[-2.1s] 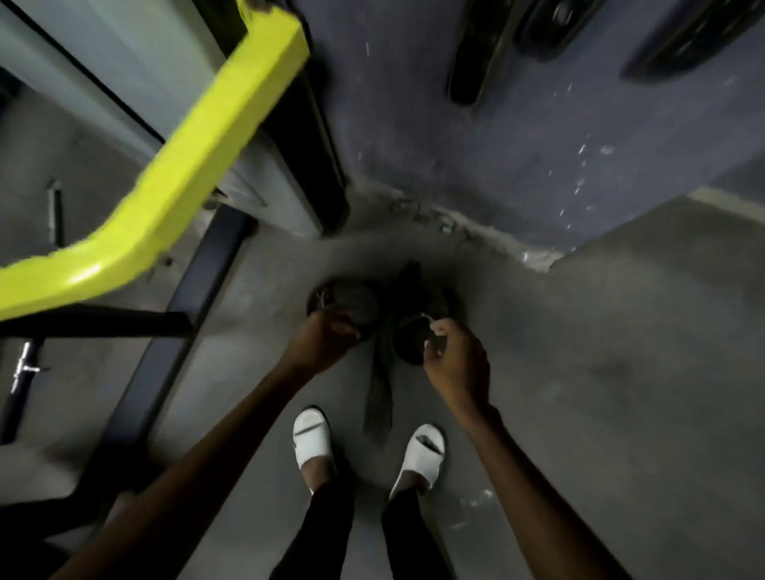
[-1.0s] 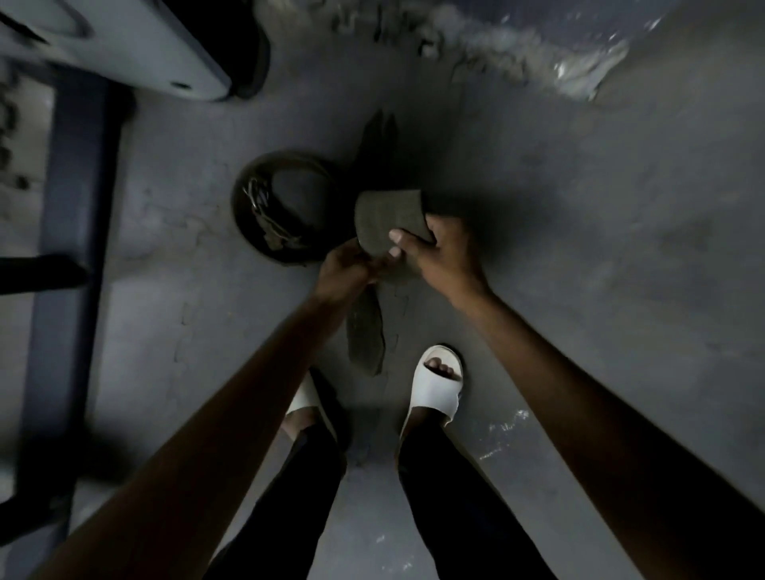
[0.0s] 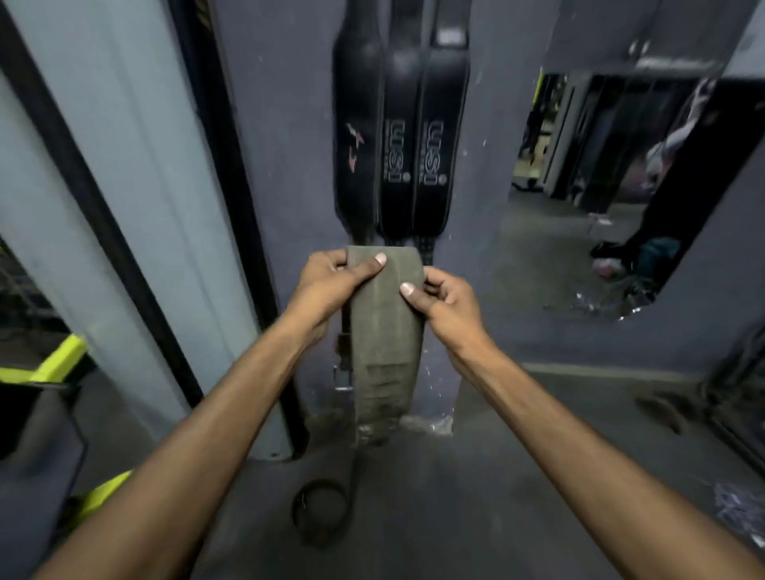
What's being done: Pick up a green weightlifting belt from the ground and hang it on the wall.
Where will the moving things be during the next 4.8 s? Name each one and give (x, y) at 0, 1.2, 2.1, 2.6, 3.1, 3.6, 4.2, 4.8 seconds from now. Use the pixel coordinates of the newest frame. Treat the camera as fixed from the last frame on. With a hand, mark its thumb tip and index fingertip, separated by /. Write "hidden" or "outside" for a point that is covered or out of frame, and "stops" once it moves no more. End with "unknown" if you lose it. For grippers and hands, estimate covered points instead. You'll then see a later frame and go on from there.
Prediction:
green weightlifting belt: (386, 335) outside (111, 108) (288, 21) (424, 87) (372, 99) (308, 53) (323, 3)

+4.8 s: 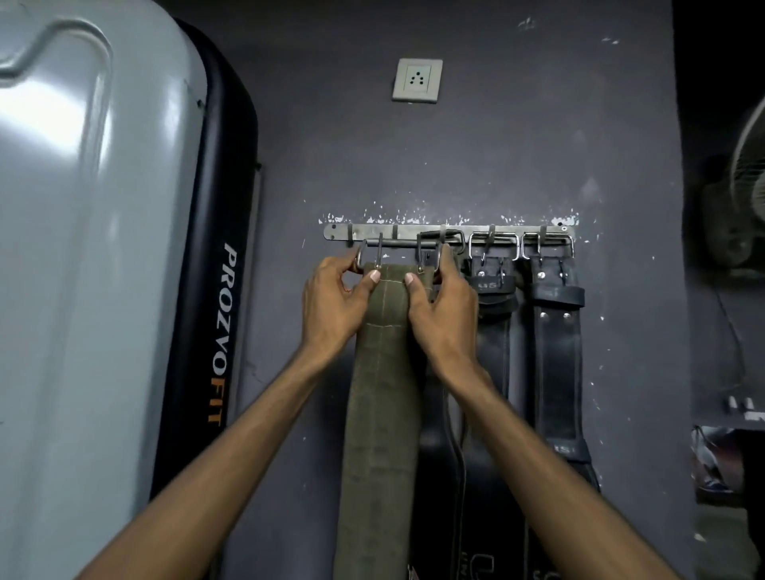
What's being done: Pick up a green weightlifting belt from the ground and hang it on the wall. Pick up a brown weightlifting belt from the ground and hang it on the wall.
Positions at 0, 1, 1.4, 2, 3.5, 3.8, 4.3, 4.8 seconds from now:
green weightlifting belt: (382, 413) (382, 431) (394, 272) stops
left hand: (375, 270)/(359, 243) (372, 330)/(362, 303) (340, 534)/(341, 497) outside unknown
right hand: (411, 272)/(445, 238) (413, 327)/(425, 310) (393, 531)/(398, 498) outside unknown

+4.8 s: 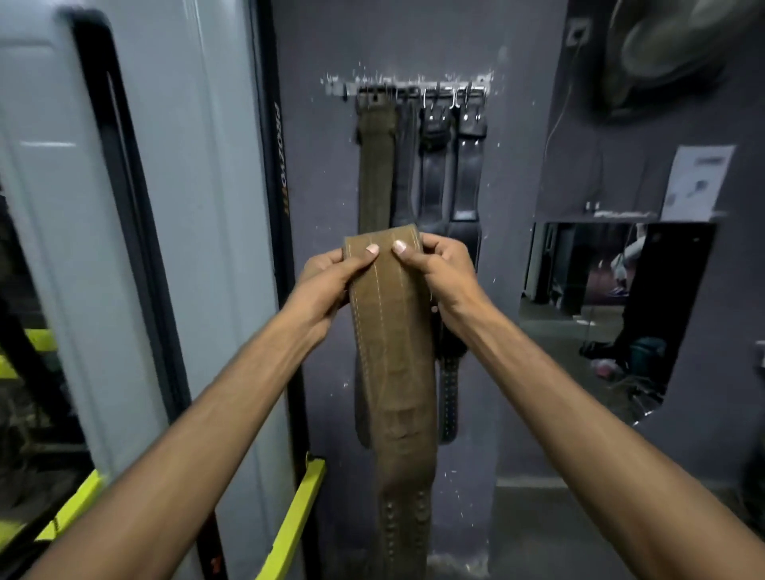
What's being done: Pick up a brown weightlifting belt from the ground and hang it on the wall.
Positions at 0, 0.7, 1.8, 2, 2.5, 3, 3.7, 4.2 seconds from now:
brown weightlifting belt: (397, 383) (343, 247) (422, 239) (419, 259) (484, 244) (464, 253) (362, 201) (348, 178)
left hand: (376, 250)/(380, 254) (357, 331)/(370, 306) (411, 82)/(409, 60) (386, 97)/(380, 104) (422, 130)/(422, 122) (429, 209)/(433, 166) (347, 147)/(330, 126) (338, 105)/(331, 88)
right hand: (396, 248)/(391, 245) outside/(399, 2) (497, 22)/(480, 96) (450, 84)/(453, 82) (489, 146)/(508, 145) (453, 142)/(439, 176) (368, 139)/(379, 121) (357, 101)/(366, 89)

